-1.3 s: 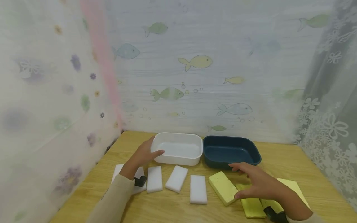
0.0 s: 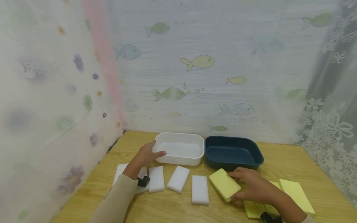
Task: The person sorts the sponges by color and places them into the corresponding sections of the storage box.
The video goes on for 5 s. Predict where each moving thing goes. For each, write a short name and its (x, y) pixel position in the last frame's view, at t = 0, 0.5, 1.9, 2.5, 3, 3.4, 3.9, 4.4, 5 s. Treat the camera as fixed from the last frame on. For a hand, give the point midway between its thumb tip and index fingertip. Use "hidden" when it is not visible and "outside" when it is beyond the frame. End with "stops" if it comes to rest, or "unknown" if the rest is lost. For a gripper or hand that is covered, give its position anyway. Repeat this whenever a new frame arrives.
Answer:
pale yellow sponge: (225, 185) (223, 177) (198, 149) (189, 146) (185, 145) (187, 147) (190, 151) stops
right hand: (226, 185) (226, 179) (198, 152) (188, 148) (187, 151) (190, 151) (190, 152) (191, 149) (197, 152)

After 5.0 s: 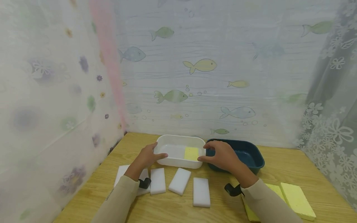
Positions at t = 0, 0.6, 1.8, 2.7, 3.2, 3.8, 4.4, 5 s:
bright yellow worn sponge: (250, 212) (250, 212) (250, 212) (250, 198) (244, 190) (232, 181) (222, 169) (209, 159)
right hand: (199, 154) (211, 160) (248, 192) (243, 196) (238, 188) (228, 181) (217, 170) (205, 160)

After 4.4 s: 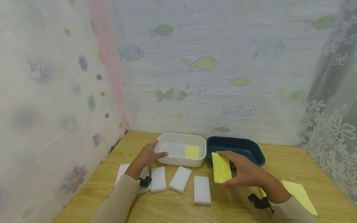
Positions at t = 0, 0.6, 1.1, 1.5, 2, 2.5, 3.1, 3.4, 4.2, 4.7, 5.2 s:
bright yellow worn sponge: (221, 168) (209, 158) (201, 150) (196, 146) (194, 144) (192, 145) (192, 146) (194, 150) stops
right hand: (217, 168) (204, 158) (199, 152) (195, 147) (192, 145) (191, 146) (191, 147) (192, 146) (196, 147) (201, 154) (207, 166)

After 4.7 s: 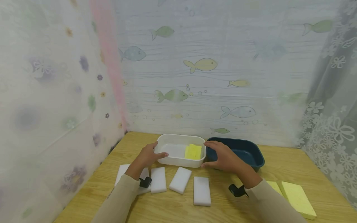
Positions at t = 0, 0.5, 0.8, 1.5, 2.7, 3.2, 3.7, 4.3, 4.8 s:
thick pale yellow sponge: (298, 199) (298, 199) (298, 199) (298, 199) (281, 195) (283, 196) (289, 200) (289, 198) (282, 190)
right hand: (202, 155) (207, 166) (217, 175) (256, 187) (269, 194) (273, 192) (289, 190) (288, 191) (283, 187)

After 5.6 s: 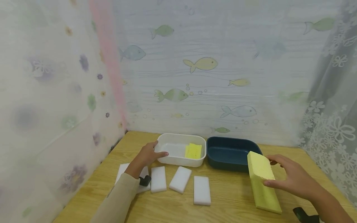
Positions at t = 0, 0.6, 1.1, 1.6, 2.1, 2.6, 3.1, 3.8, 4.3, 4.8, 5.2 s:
thick pale yellow sponge: (261, 167) (237, 151) (221, 144) (212, 134) (203, 136) (197, 140) (195, 143) (194, 146) (191, 148) stops
right hand: (261, 167) (238, 151) (222, 145) (212, 136) (206, 137) (199, 141) (197, 144) (196, 147) (195, 148) (196, 148) (199, 149)

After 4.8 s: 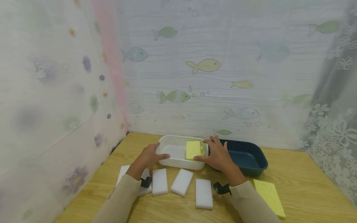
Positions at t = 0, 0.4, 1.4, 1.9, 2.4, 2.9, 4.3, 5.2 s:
porous yellow sponge: (269, 198) (269, 198) (269, 198) (269, 198) (269, 198) (271, 195) (271, 194) (257, 192)
right hand: (197, 150) (201, 151) (219, 158) (245, 171) (264, 185) (264, 186) (269, 190) (256, 188)

